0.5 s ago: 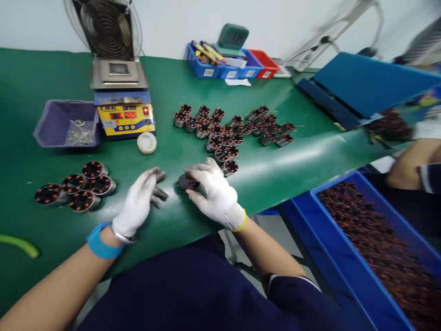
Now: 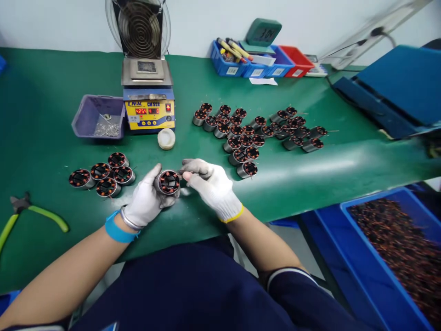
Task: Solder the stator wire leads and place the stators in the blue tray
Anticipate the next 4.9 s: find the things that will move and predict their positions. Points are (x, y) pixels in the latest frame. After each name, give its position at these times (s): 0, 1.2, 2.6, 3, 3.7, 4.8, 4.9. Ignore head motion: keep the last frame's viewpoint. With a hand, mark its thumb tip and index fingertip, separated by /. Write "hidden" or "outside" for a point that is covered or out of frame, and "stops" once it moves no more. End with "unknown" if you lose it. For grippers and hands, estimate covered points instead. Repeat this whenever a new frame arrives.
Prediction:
copper-wound stator: (167, 183) (163, 185) (185, 171) (188, 170) (185, 147) (176, 132) (182, 137)
left hand: (164, 161)/(174, 181) (164, 171)/(178, 173) (156, 159)/(158, 171) (181, 178)/(173, 184) (168, 170)/(167, 174) (176, 177)/(178, 178) (176, 178)/(177, 177)
right hand: (183, 176)/(181, 173) (212, 160)/(209, 167) (189, 177)/(182, 160) (188, 177)/(184, 158) (185, 158)/(186, 138) (179, 141)/(177, 122) (184, 141)/(179, 128)

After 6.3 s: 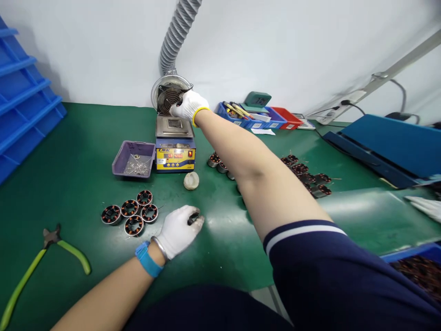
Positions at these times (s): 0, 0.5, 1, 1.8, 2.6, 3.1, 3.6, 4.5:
copper-wound stator: (177, 103) (166, 150) (152, 210) stops
copper-wound stator: (265, 213) (265, 213) (265, 213) (220, 236) (200, 225) (205, 245) (198, 233) (213, 219)
left hand: (199, 217)/(200, 215) (202, 220)/(200, 213) (201, 227)/(198, 215) (217, 240)/(205, 214) (188, 203)/(201, 213) (194, 205)/(199, 231) (198, 210)/(202, 229) (187, 206)/(185, 209)

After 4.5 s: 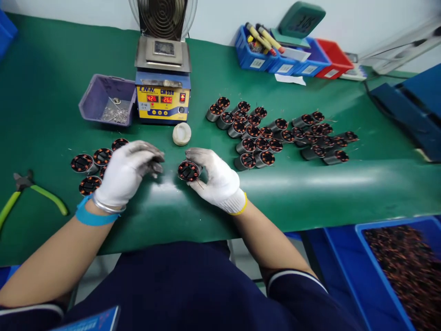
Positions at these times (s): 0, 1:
left hand: (163, 157)/(163, 161) (178, 179)/(168, 181)

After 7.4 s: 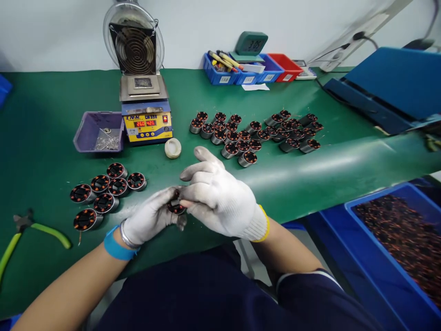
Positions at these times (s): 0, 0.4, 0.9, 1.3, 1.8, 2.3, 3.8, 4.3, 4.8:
copper-wound stator: (177, 205) (172, 192) (187, 188) (187, 186) (190, 181) (185, 149) hidden (136, 69) (152, 150)
left hand: (176, 186)/(185, 192) (171, 183)/(181, 183) (172, 193)/(170, 202) (180, 189)/(173, 200) (165, 177)/(168, 186) (179, 189)/(177, 183) (181, 194)/(172, 171) (183, 193)/(174, 171) (186, 198)/(179, 176)
right hand: (179, 201)/(177, 207) (204, 203)/(205, 180) (186, 196)/(182, 175) (186, 194)/(185, 173) (187, 189)/(189, 168) (185, 158)/(184, 141) unknown

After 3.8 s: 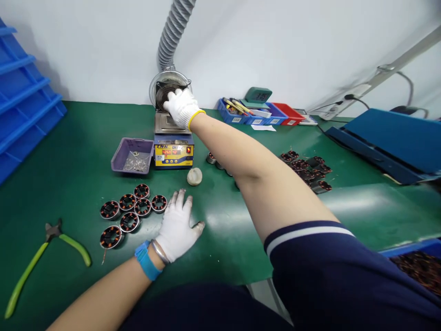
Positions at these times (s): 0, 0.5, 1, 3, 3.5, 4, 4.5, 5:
copper-wound stator: hidden (175, 111) (182, 177) (162, 192) stops
copper-wound stator: (263, 194) (263, 194) (263, 194) (199, 234) (192, 232) (193, 225) (195, 213) (201, 216)
left hand: (198, 222)/(191, 197) (200, 221)/(193, 197) (203, 227)/(197, 202) (182, 200)/(189, 217) (182, 196)/(187, 207) (189, 207)/(197, 215) (207, 215)/(190, 202) (207, 222)/(191, 189)

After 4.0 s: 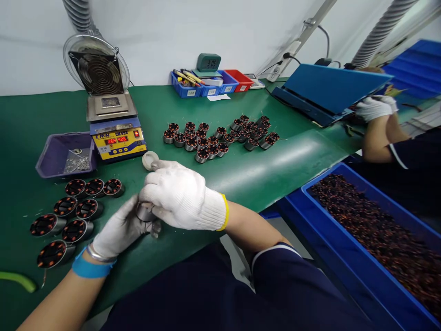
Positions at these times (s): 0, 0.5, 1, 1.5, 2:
copper-wound stator: (145, 211) (144, 198) (150, 199) (156, 197) (156, 194)
left hand: (137, 194)/(152, 199) (148, 197)/(140, 189) (155, 203)/(137, 176) (139, 197)/(137, 200) (117, 183)/(128, 194)
right hand: (145, 205)/(147, 201) (165, 223)/(158, 222) (157, 205)/(144, 186) (164, 203)/(151, 184) (164, 200)/(152, 182)

